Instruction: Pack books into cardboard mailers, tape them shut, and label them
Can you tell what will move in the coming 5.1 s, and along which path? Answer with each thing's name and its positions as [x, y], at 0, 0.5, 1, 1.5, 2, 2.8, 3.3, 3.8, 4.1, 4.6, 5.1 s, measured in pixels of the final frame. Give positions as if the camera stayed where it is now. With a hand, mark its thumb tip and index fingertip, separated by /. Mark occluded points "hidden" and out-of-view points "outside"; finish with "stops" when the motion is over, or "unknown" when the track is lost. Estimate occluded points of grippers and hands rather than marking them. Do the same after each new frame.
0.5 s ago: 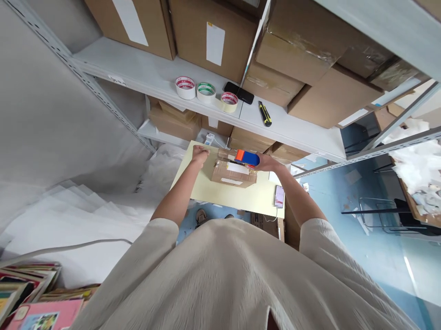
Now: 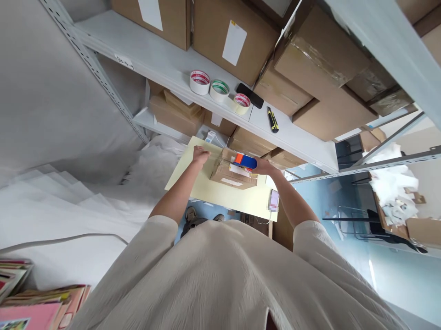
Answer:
orange and blue tape dispenser: [245, 162] [244, 163] [244, 163] [243, 163] [244, 164] [281, 182] [265, 180] [259, 178] [259, 176] [265, 184] [265, 186]
right hand: [250, 173]/[251, 165] [249, 174]/[251, 165] [250, 173]/[251, 165] [250, 174]/[250, 166] [248, 175]/[251, 167] [285, 191]/[284, 184] [269, 189]/[267, 183] [265, 186]/[262, 178] [262, 184]/[260, 176] [265, 188]/[266, 189] [262, 189]/[263, 185]

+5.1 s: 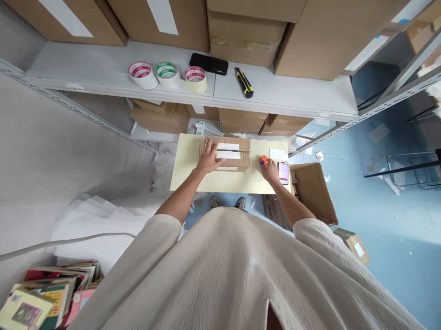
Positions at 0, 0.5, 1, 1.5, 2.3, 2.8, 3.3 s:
orange and blue tape dispenser: [264, 162] [266, 168] [266, 168] [264, 166] [266, 161] [270, 164] [276, 168]
small cardboard mailer box with white labels: [227, 153] [227, 153] [221, 157] [220, 150] stops
left hand: [224, 160]/[218, 143] [212, 164]/[202, 145] [211, 162]/[212, 149] [218, 168]/[221, 156] [218, 161]/[217, 153] [265, 153]/[262, 149] [266, 160]/[265, 156]
right hand: [263, 166]/[265, 160] [242, 167]/[245, 151] [239, 159]/[245, 146] [263, 174]/[264, 171] [269, 166]/[269, 165] unknown

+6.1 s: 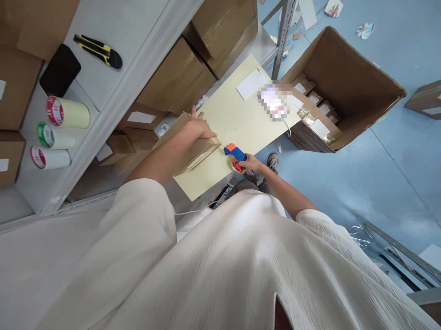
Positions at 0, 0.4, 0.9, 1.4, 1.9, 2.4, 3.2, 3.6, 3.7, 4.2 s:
orange and blue tape dispenser: [236, 156] [240, 155] [237, 145] [244, 137] [246, 138] [239, 130] [247, 131] [250, 135] [251, 134] [248, 132]
small cardboard mailer box with white labels: [187, 145] [185, 146] [193, 144] [198, 143] [195, 141] [191, 132] [193, 139] [190, 132] [193, 128] [197, 127]
left hand: [219, 137]/[216, 129] [215, 152]/[217, 134] [215, 127]/[206, 107] [220, 110]/[209, 113] [232, 158]/[236, 141] [230, 134]/[226, 115] [235, 150]/[230, 119] [226, 115]/[210, 96] [224, 104]/[210, 89] [224, 148]/[225, 125]
right hand: [236, 166]/[239, 160] [240, 163]/[242, 159] [238, 151]/[241, 150] [243, 142]/[249, 140] [248, 143]/[251, 141] [241, 137]/[245, 135] [247, 137]/[251, 134] stops

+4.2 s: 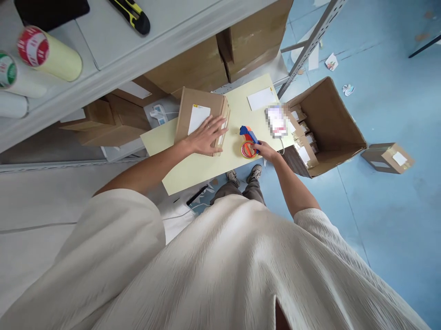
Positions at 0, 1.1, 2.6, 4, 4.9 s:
orange and blue tape dispenser: [248, 141] [241, 131] [250, 137] [240, 144] [264, 125]
small cardboard mailer box with white labels: [201, 121] [202, 117] [198, 111] stops
left hand: [222, 150]/[229, 128] [236, 148]/[235, 126] [240, 119]/[234, 102] [231, 113]/[227, 95] [231, 117]/[225, 96]
right hand: [248, 147]/[252, 146] [240, 136]/[245, 136] [246, 140]/[252, 140] [242, 149]/[242, 146] unknown

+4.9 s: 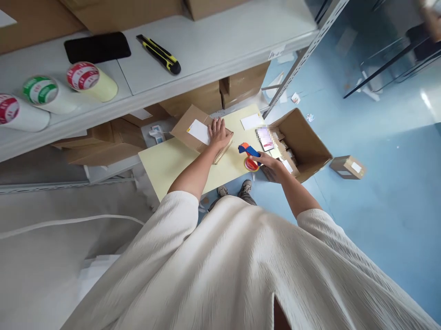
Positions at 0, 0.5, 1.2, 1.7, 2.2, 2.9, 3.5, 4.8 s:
orange and blue tape dispenser: [260, 139] [277, 124] [266, 25] [263, 21] [266, 18] stops
small cardboard mailer box with white labels: [201, 132] [191, 152] [188, 153] [189, 153] [189, 153] [196, 151] [194, 145] [196, 148]
left hand: [231, 135]/[225, 119] [213, 140]/[205, 129] [209, 146]/[202, 134] [207, 154]/[201, 143] [206, 154]/[201, 144] [174, 153]/[165, 141] [162, 149]/[155, 146] [195, 160]/[188, 146]

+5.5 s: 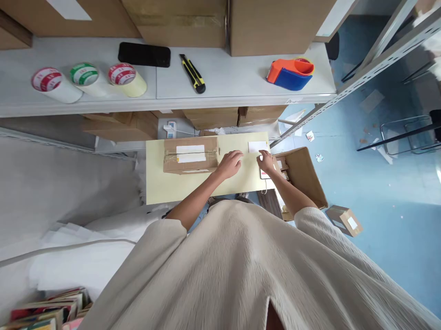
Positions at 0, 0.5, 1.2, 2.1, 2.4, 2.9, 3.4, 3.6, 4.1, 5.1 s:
white shipping label: [257, 147] [257, 147] [256, 145] [260, 145] [256, 145] [262, 140] [276, 145] [276, 145] [284, 145] [207, 144]
left hand: [239, 162]/[245, 156] [245, 159]/[249, 155] [253, 155]/[250, 146] [253, 148]/[253, 142] [245, 154]/[244, 147] [246, 154]/[249, 149] [261, 154]/[263, 144] [262, 155]/[262, 143] [262, 154]/[263, 143] [210, 144]/[207, 150]
right hand: [256, 157]/[257, 150] [259, 150]/[261, 143] [256, 151]/[260, 138] [263, 142]/[263, 142] [252, 148]/[257, 146] [259, 142]/[263, 137] [284, 138]/[283, 142] [284, 142]/[282, 144] [292, 143]/[292, 147] [209, 150]/[211, 146]

